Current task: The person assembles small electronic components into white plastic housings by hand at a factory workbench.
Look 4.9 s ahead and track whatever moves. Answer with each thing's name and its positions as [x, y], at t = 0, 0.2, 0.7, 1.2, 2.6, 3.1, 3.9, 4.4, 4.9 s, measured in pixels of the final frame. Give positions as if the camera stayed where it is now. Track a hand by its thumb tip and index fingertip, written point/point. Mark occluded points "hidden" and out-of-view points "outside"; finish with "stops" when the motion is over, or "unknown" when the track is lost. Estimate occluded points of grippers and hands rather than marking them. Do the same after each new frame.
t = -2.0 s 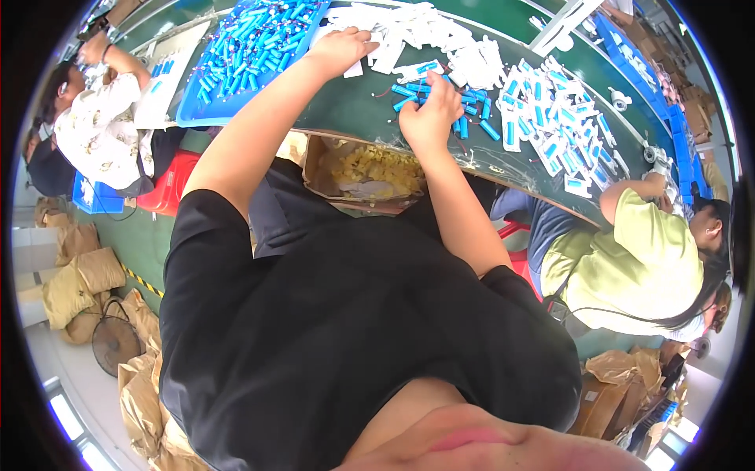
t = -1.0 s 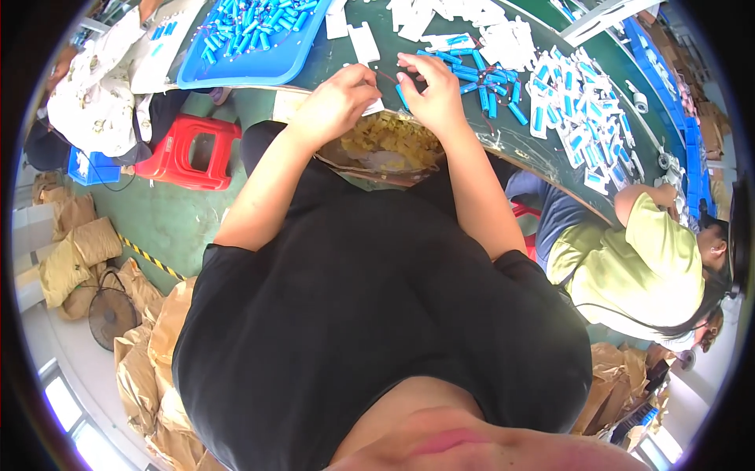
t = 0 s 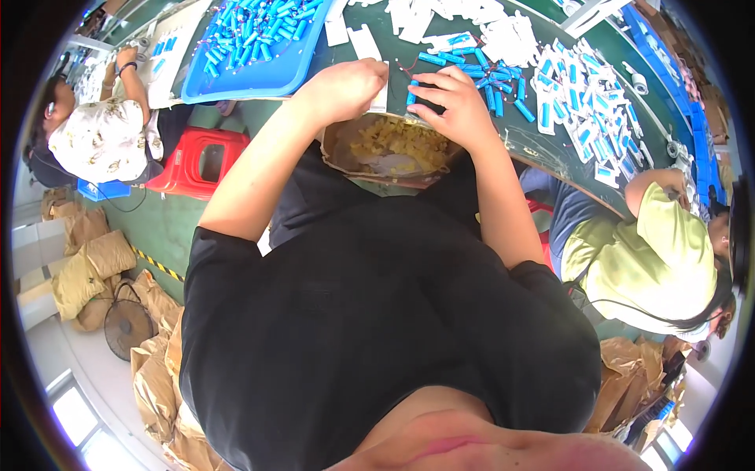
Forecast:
blue battery with wires: [412, 93] [410, 93] [422, 77] [388, 95] hidden hidden hidden hidden hidden
white plastic housing: [363, 42] [363, 42] [363, 42] [363, 42] hidden hidden [374, 67] [373, 81] [375, 83]
blue battery with wires: hidden hidden hidden hidden hidden hidden [440, 104] [426, 122] [427, 81]
left hand: [367, 91]/[371, 87] [368, 89]/[377, 82] [374, 78]/[379, 66] [324, 134]/[326, 133] [464, 203]/[464, 199] [363, 161]/[359, 140] [359, 69]/[368, 61] [357, 92]/[364, 85] [364, 87]/[362, 88]
right hand: [415, 109]/[413, 90] [412, 109]/[412, 93] [425, 92]/[421, 75] [399, 108]/[386, 94] [515, 117]/[520, 101] [463, 95]/[461, 85] [446, 67]/[449, 70] [437, 124]/[427, 105] [432, 100]/[438, 84]

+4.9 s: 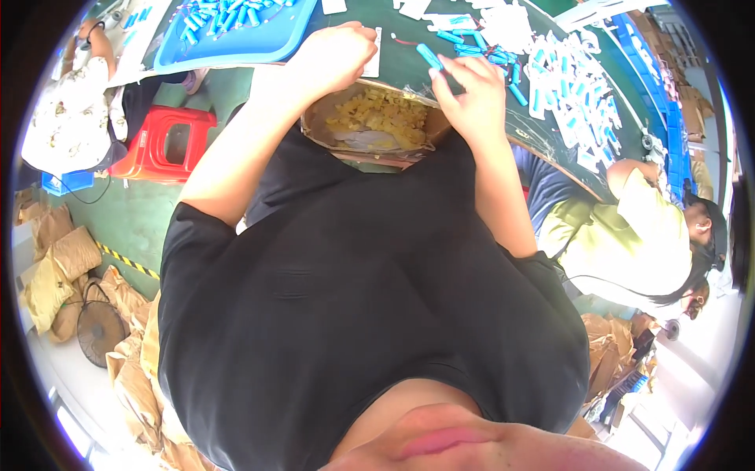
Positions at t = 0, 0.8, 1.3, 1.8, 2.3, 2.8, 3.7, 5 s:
blue battery with wires: [429, 57] [415, 54] [384, 53] [394, 64] hidden hidden hidden hidden
white plastic housing: [334, 6] [334, 6] [334, 6] [334, 6] outside [389, 42] [385, 60] [393, 57]
blue battery with wires: hidden hidden hidden hidden [449, 70] [440, 69] [427, 65] [404, 57]
left hand: [359, 58]/[356, 59] [366, 54]/[372, 40] [348, 114]/[348, 110] [340, 135]/[348, 130] [374, 26]/[371, 4] [378, 72]/[378, 64] [368, 61]/[371, 61] [322, 115]/[324, 117]
right hand: [433, 76]/[439, 61] [410, 64]/[413, 44] [390, 67]/[387, 49] [394, 88]/[395, 63] [576, 77]/[593, 74] [441, 75]/[436, 59] [420, 81]/[421, 69] [410, 73]/[400, 54]

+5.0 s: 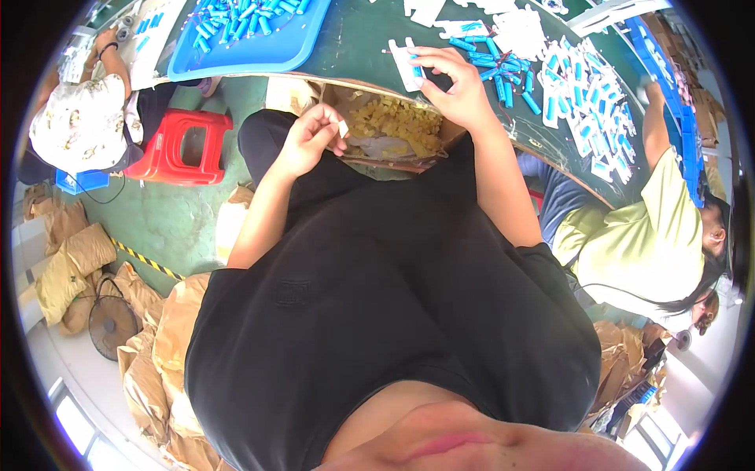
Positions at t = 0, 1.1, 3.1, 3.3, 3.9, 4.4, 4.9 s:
white plastic housing: hidden outside [395, 50] [393, 50] [403, 49] [397, 52] [390, 49]
blue battery with wires: hidden hidden [423, 28] [420, 41] [416, 31] [406, 41] [394, 51]
left hand: [335, 123]/[337, 125] [380, 117]/[393, 112] [378, 56]/[380, 52] [379, 52]/[379, 50] [390, 52]/[400, 35] [376, 39]/[375, 34] [364, 39]/[361, 36]
right hand: [421, 82]/[411, 63] [589, 90]/[601, 82] [412, 32]/[419, 19] [407, 51]/[409, 35] [418, 42]/[412, 25] [413, 52]/[406, 36] [401, 71]/[391, 53]

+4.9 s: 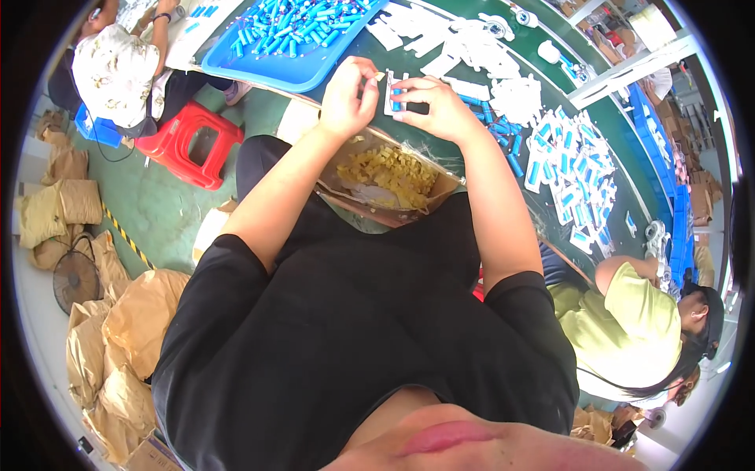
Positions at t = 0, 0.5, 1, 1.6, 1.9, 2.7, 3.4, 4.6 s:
white plastic housing: [393, 94] [552, 79] hidden hidden hidden hidden hidden hidden
blue battery with wires: [398, 99] [552, 78] hidden hidden hidden hidden hidden hidden
white plastic housing: hidden hidden hidden [403, 92] [392, 99] [399, 111] [399, 103] hidden
blue battery with wires: hidden [467, 107] [467, 107] [446, 91] [442, 107] [419, 98] [415, 86] hidden
left hand: [373, 81]/[370, 77] [356, 167]/[352, 169] [409, 159]/[420, 165] [395, 113]/[395, 105] [384, 111]/[388, 104] [386, 107]/[386, 104] [392, 85]/[389, 79] [338, 173]/[354, 164]
right hand: [400, 119]/[395, 101] [537, 73]/[557, 74] [472, 82]/[474, 78] [456, 71]/[452, 72] [430, 82]/[429, 78] [416, 105]/[420, 88] [416, 96]/[412, 78] [468, 66]/[472, 50]

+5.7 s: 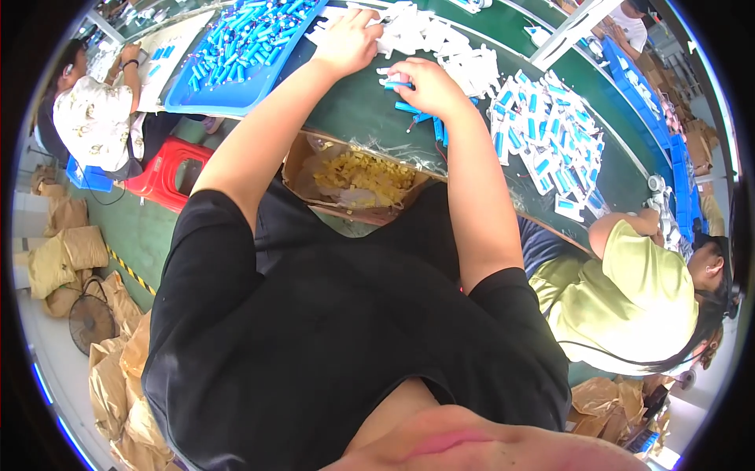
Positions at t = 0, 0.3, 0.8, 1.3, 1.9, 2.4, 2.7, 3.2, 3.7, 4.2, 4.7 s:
white plastic housing: hidden [343, 64] [333, 111] [342, 114] [342, 118] [351, 105] [350, 102] [353, 102] [522, 64] hidden hidden
blue battery with wires: [399, 85] [419, 53] [376, 103] [372, 111] [371, 103] [372, 80] [356, 96] [359, 107] [525, 62] hidden hidden
blue battery with wires: hidden hidden hidden hidden hidden hidden hidden hidden hidden [418, 96] [428, 47]
left hand: [369, 35]/[376, 25] [338, 73]/[329, 68] [325, 135]/[328, 122] [330, 120]/[331, 118] [329, 118]/[330, 115] [338, 97]/[339, 93] [294, 84]/[295, 83] [313, 155]/[316, 157] [334, 185]/[330, 183] [359, 78]/[367, 60] [356, 118]/[350, 108]
right hand: [396, 90]/[390, 76] [414, 58]/[417, 46] [378, 109]/[377, 97] [372, 126]/[372, 103] [371, 115]/[369, 99] [374, 90]/[371, 75] [369, 107]/[358, 95] [362, 127]/[354, 108] [502, 50]/[519, 52] [418, 86]/[418, 76] [423, 53]/[422, 40]

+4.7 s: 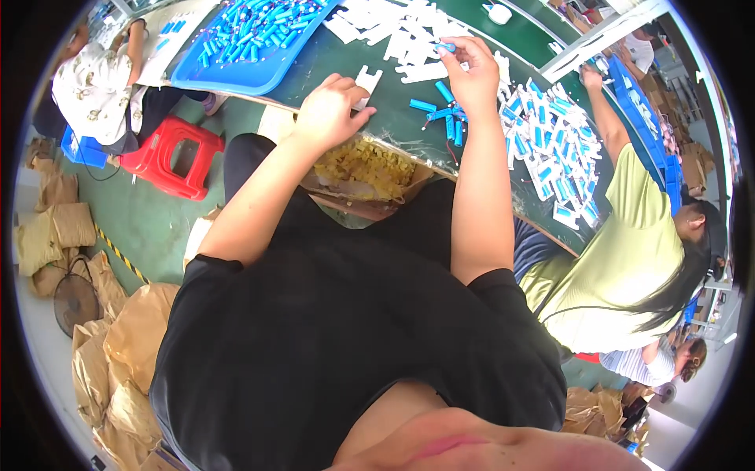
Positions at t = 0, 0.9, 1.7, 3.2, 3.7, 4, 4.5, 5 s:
blue battery with wires: [447, 47] [400, 93] [393, 76] hidden hidden hidden hidden hidden
white plastic housing: hidden hidden hidden hidden [406, 82] [363, 101] [372, 103] [374, 112]
blue battery with wires: [422, 106] [422, 106] [422, 106] [422, 106] [437, 67] [439, 70] [414, 86] [409, 88]
left hand: [367, 109]/[362, 99] [346, 98]/[348, 94] [354, 81]/[354, 73] [377, 91]/[391, 80] [397, 93]/[399, 79] [335, 92]/[347, 92] [358, 108]/[359, 105] [365, 105]/[362, 103]
right hand: [442, 52]/[442, 39] [404, 98]/[390, 85] [391, 83]/[389, 67] [434, 78]/[431, 73] [437, 69]/[440, 60] [420, 66]/[436, 68] [406, 92]/[413, 78] [403, 96]/[407, 81]

